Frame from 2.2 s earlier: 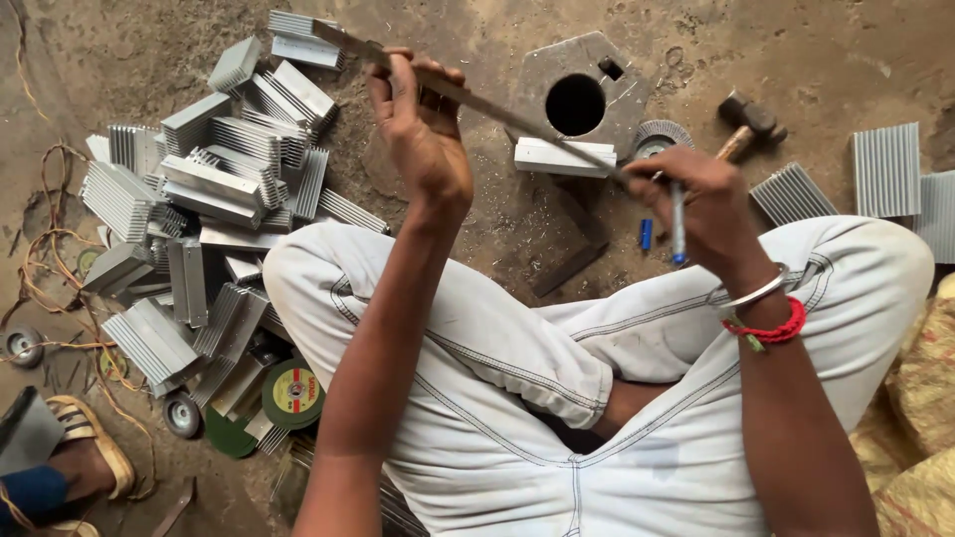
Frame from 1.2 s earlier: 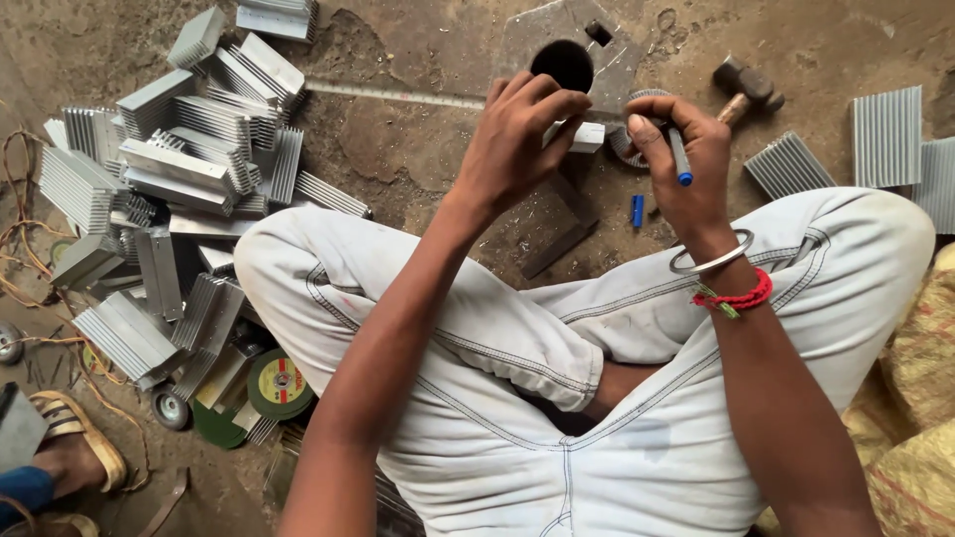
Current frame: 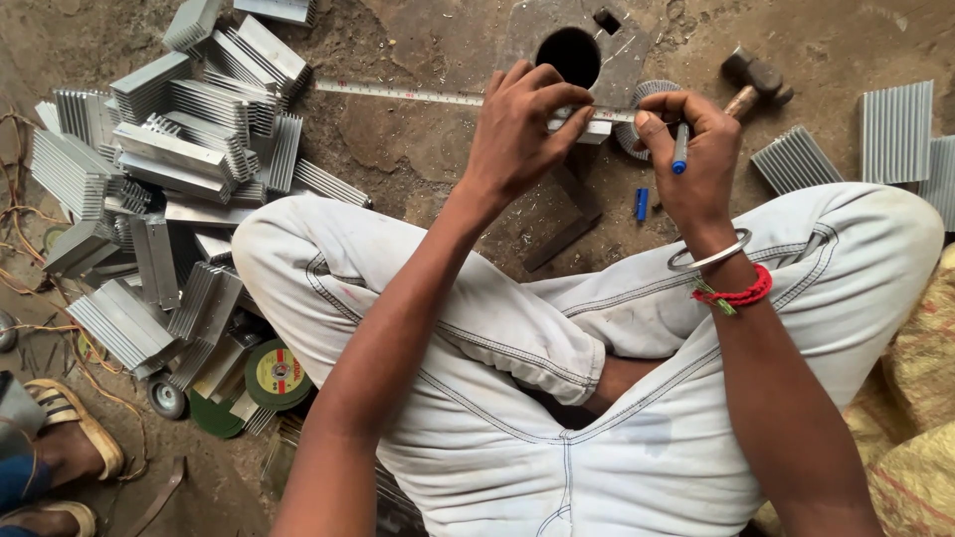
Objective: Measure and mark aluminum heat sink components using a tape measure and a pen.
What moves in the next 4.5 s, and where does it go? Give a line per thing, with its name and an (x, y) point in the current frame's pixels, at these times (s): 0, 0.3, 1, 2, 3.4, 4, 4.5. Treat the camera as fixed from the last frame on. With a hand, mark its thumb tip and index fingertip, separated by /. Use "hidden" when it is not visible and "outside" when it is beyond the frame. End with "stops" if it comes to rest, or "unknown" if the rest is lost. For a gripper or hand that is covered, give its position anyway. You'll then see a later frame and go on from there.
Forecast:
steel measuring ruler: (483, 101) (485, 101) (486, 101) (479, 101) (461, 95) stops
gray and blue marker pen: (680, 145) (679, 145) (679, 145) (759, 151) (681, 120) stops
right hand: (642, 112)/(642, 108) (641, 111)/(641, 106) (642, 110)/(642, 107) (713, 84)/(694, 89) (627, 110)/(634, 110) stops

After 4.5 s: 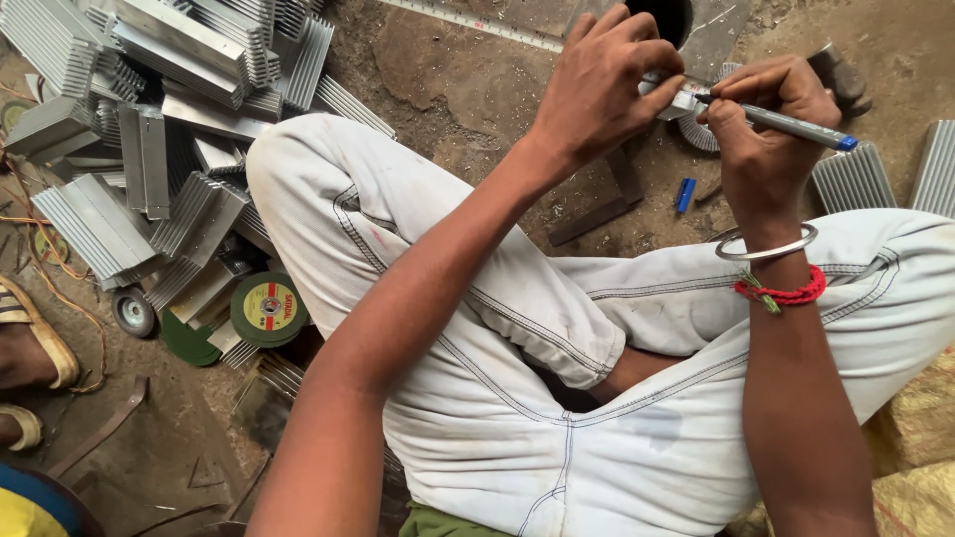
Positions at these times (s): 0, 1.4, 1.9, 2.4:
steel measuring ruler: (546, 43) (548, 77) (527, 119) hidden
gray and blue marker pen: (779, 122) (810, 162) (763, 236) (768, 280)
left hand: (681, 83)/(672, 76) (664, 85)/(668, 70) (677, 173)/(683, 150) (679, 188)/(685, 168)
right hand: (721, 97)/(732, 97) (808, 110)/(794, 92) (752, 178)/(744, 166) (765, 215)/(759, 200)

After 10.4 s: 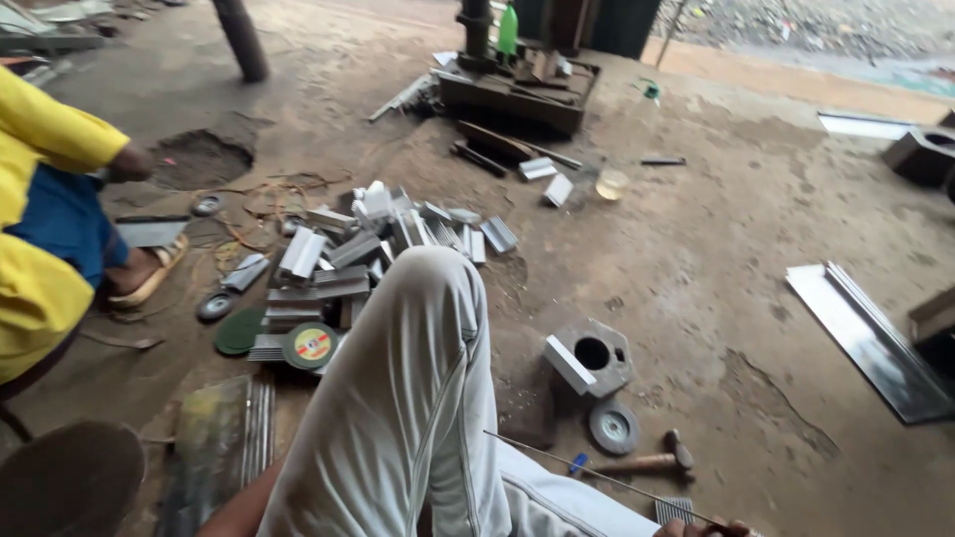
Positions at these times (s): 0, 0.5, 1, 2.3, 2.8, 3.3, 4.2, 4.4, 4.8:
steel measuring ruler: hidden hidden (591, 480) (576, 405) (549, 322) (559, 336) (550, 351) (551, 349) (555, 333)
gray and blue marker pen: hidden hidden outside (645, 482) (626, 463) (617, 426) (630, 437) (639, 432) (644, 432)

